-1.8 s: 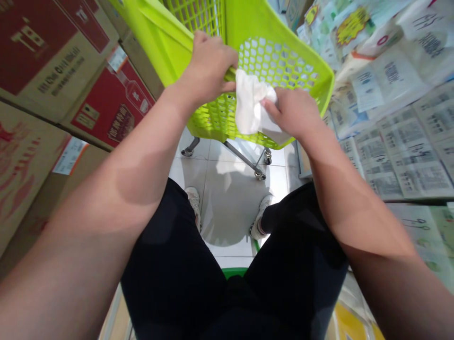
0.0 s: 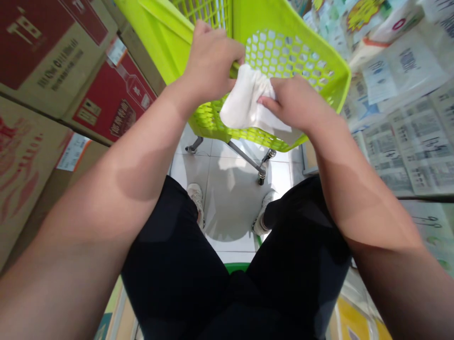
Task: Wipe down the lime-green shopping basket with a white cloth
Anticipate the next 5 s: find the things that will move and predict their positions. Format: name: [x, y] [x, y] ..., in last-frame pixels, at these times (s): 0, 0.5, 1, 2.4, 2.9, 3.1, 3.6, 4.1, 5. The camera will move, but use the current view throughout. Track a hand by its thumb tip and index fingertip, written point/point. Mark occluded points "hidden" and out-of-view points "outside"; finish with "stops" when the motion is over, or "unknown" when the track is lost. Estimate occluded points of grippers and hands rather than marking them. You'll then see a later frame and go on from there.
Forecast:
lime-green shopping cart: [240, 64] [225, 54] [235, 63] [238, 63] [228, 55] [227, 52] [237, 70] stops
white cloth: [253, 102] [259, 106] [250, 100] [262, 99] [252, 101] [257, 99] [252, 101] [264, 104] [262, 105]
left hand: [242, 78]/[239, 70] [225, 76]/[220, 54] [237, 76]/[235, 66] [242, 78]/[237, 62] [230, 70]/[225, 59] [232, 71]/[224, 54] [247, 82]/[244, 78] [246, 86]/[248, 68] [244, 83]/[244, 68]
right hand: [254, 101]/[260, 104] [269, 110]/[276, 117] [255, 99]/[263, 108] [273, 95]/[277, 105] [265, 110]/[267, 109] [266, 113]/[271, 109] [248, 104]/[250, 97] [268, 112]/[270, 104] [270, 114]/[271, 108]

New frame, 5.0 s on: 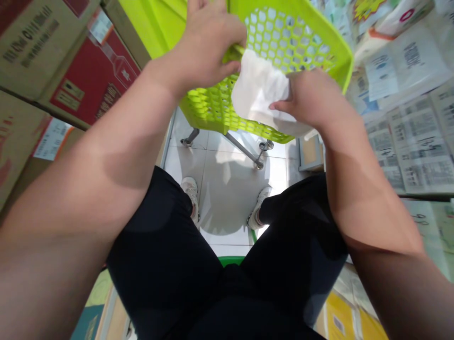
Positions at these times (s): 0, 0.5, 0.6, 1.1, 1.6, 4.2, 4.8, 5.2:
lime-green shopping cart: [236, 49] [230, 52] [228, 50] [240, 59] [239, 48] [276, 69] [261, 65] [266, 66]
white cloth: [262, 94] [253, 94] [258, 98] [256, 92] [258, 107] [242, 118] [243, 112] [246, 116]
left hand: [244, 69]/[245, 51] [227, 68]/[229, 47] [221, 70]/[225, 40] [251, 76]/[247, 66] [224, 22]/[225, 15] [222, 74]/[234, 33] [208, 55]/[221, 23] [271, 90]/[256, 98]
right hand: [270, 105]/[271, 99] [257, 109]/[271, 106] [262, 114]/[280, 109] [248, 96]/[260, 93] [268, 118]/[280, 125] [209, 111]/[219, 116] [235, 113]/[251, 116] [230, 113]/[240, 94]

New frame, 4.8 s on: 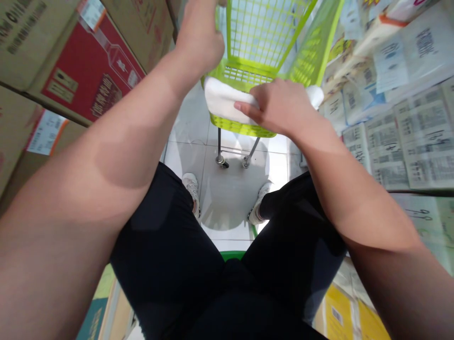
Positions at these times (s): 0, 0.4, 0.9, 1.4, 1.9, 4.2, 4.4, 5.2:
lime-green shopping cart: [264, 52] [270, 54] [274, 54] [272, 53] [276, 50] [272, 57] [269, 58] [266, 60]
white cloth: [245, 104] [248, 109] [254, 108] [246, 108] [249, 107] [253, 109] [249, 111] [251, 113]
left hand: [207, 42]/[221, 6] [275, 79]/[258, 89] [295, 74]/[278, 81] unknown
right hand: [236, 105]/[252, 108] [231, 105]/[242, 85] [245, 105]/[259, 96] [234, 98]/[250, 99] [227, 96]/[244, 99] [247, 86]/[254, 103] [243, 89]/[250, 103] [249, 87]/[254, 94]

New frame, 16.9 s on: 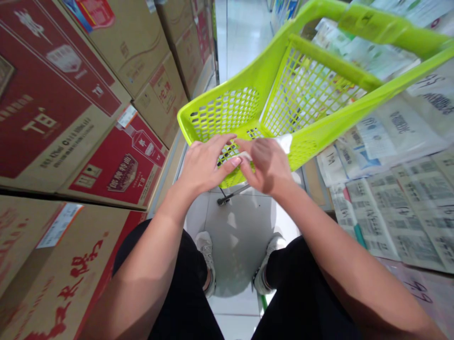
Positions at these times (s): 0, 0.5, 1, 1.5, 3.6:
lime-green shopping cart: [282, 102] [283, 102] [284, 99] [287, 117] [287, 117]
white cloth: [273, 147] [281, 142] [249, 158] [256, 159] [256, 159]
left hand: [241, 154]/[238, 138] [243, 155]/[237, 147] [233, 159]/[236, 154] [237, 112]/[208, 44] unknown
right hand: [243, 156]/[237, 148] [247, 155]/[243, 155] [243, 169]/[242, 171] [279, 128]/[318, 38] outside

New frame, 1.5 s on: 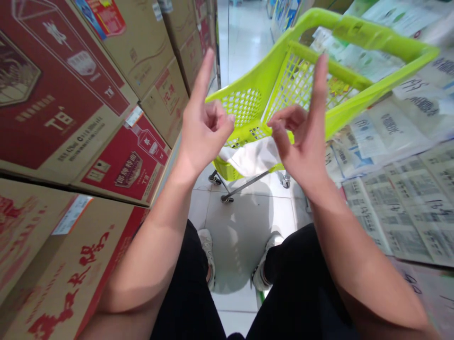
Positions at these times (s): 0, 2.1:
right hand: [272, 123]/[301, 50] outside

